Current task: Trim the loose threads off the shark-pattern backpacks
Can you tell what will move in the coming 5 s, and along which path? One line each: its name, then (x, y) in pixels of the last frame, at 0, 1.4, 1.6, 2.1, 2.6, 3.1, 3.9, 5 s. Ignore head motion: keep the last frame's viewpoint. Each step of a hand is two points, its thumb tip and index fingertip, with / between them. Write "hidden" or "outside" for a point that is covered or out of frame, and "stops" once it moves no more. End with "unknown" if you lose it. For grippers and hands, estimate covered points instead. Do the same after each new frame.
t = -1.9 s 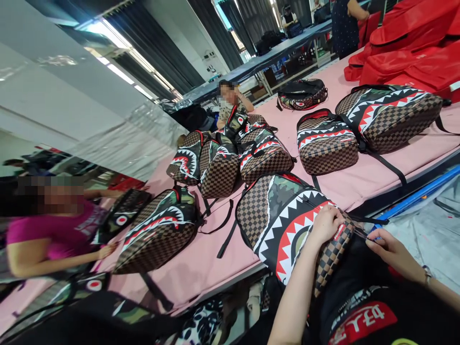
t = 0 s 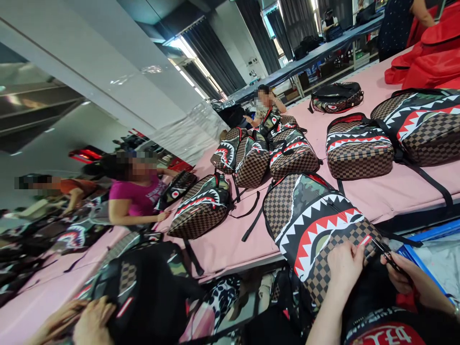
thread snips with red ribbon: (384, 253) (368, 262) (381, 253) (389, 231) (377, 229) (377, 228) (369, 239) (366, 241)
left hand: (361, 244)/(357, 258) (350, 254)/(353, 262) (354, 256)/(359, 267) (408, 303)/(413, 298) (405, 297)/(411, 301) stops
right hand: (391, 254)/(385, 264) (368, 259)/(369, 272) (382, 251)/(376, 258) (392, 236)/(387, 231) (383, 232)/(377, 230) (383, 233)/(378, 232) (376, 238)/(370, 238) (374, 241)/(368, 241)

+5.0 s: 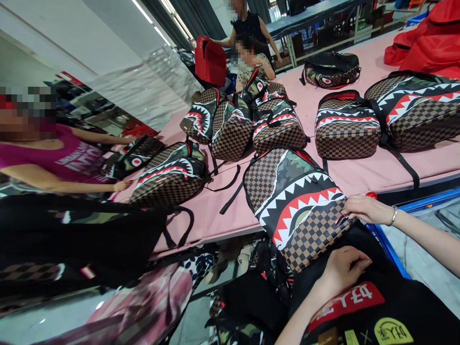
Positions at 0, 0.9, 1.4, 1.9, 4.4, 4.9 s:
checkered shark-mouth backpack: (298, 206) (299, 205) (299, 205) (297, 204) hidden (314, 200)
thread snips with red ribbon: (343, 216) (355, 204) (353, 202) (348, 207) hidden hidden
left hand: (369, 262)/(372, 263) (333, 221)/(333, 222) stops
right hand: (350, 216)/(344, 216) (359, 206)/(357, 205) (357, 204)/(357, 204) (351, 209)/(350, 208) unknown

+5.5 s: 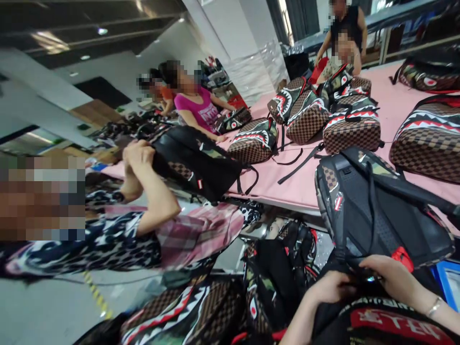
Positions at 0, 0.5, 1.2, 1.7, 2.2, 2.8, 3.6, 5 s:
thread snips with red ribbon: (362, 271) (368, 245) (358, 237) (353, 234) (352, 237) (353, 234) (352, 245) (349, 242)
left hand: (356, 291)/(361, 290) (338, 243)/(340, 242) (335, 230)/(338, 234) (336, 229)/(338, 234) (325, 244)/(331, 249) (335, 244)/(336, 248) (333, 244)/(334, 250) (324, 238)/(330, 245)
right hand: (381, 275)/(361, 270) (365, 249)/(361, 242) (355, 240)/(354, 234) (357, 236)/(355, 236) (345, 236)/(353, 244) (354, 240)/(352, 233) (358, 248)/(358, 247) (355, 244)/(355, 246)

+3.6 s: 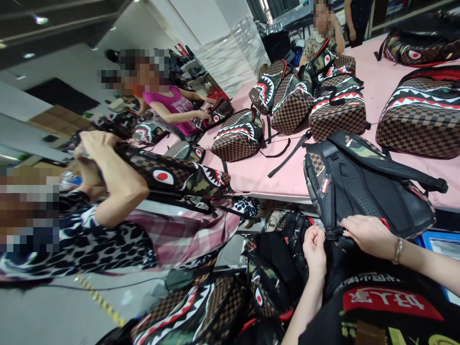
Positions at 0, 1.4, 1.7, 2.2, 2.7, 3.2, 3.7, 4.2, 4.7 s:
thread snips with red ribbon: (339, 230) (336, 227) (348, 223) (329, 228) (345, 219) (332, 218) (333, 219) (339, 212) (341, 194)
left hand: (321, 230)/(323, 236) (312, 226)/(319, 232) (332, 221)/(319, 210) (310, 217)/(314, 220) (311, 212)/(317, 207) (315, 213)/(321, 210) (317, 213)/(323, 209) (317, 213)/(322, 209) (348, 229)/(340, 216)
right hand: (345, 232)/(345, 231) (342, 228)/(342, 230) (342, 224)/(344, 222) (331, 231)/(324, 228) (342, 226)/(340, 216) (337, 221)/(331, 217) (337, 222)/(331, 219) (340, 215)/(334, 210) (332, 197)/(333, 198)

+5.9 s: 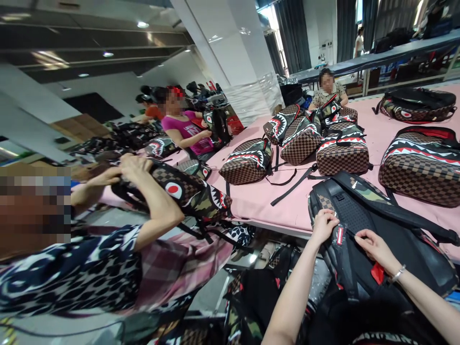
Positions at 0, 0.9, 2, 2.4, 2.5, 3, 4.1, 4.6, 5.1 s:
checkered shark-mouth backpack: (374, 240) (377, 238) (373, 237) (365, 232) (365, 230) (363, 224) (353, 208) (348, 201) (348, 213)
thread snips with red ribbon: (359, 238) (355, 234) (344, 214) (336, 203) (335, 204) (335, 203) (333, 208) (334, 222) (334, 209)
left hand: (336, 220)/(338, 220) (338, 222)/(338, 222) (334, 218)/(335, 220) (333, 215)/(333, 217) (332, 215)/(333, 216) (332, 213)/(332, 215) (299, 232)/(298, 234) unknown
right hand: (355, 236)/(356, 238) (353, 236)/(356, 238) (348, 219)/(345, 217) (340, 211)/(339, 212) (340, 212)/(339, 213) (339, 211)/(337, 212) (335, 209)/(331, 209) (335, 222)/(327, 223) (331, 214)/(329, 211)

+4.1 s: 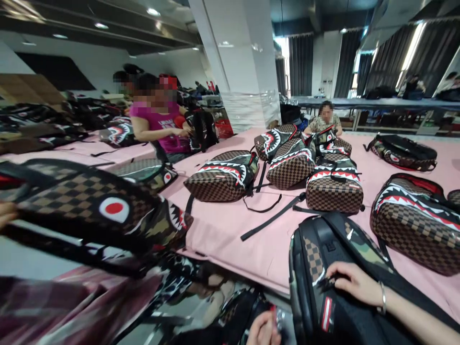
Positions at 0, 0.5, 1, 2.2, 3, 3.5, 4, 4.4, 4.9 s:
checkered shark-mouth backpack: (359, 287) (348, 267) (352, 293) (361, 318) (368, 334) (371, 342) (382, 329) (389, 333) (396, 341)
thread snips with red ribbon: (331, 281) (329, 301) (332, 282) (319, 288) (418, 317) outside outside outside outside
right hand: (334, 285)/(328, 281) (330, 299)/(319, 301) (327, 289)/(324, 284) (324, 292)/(320, 289) unknown

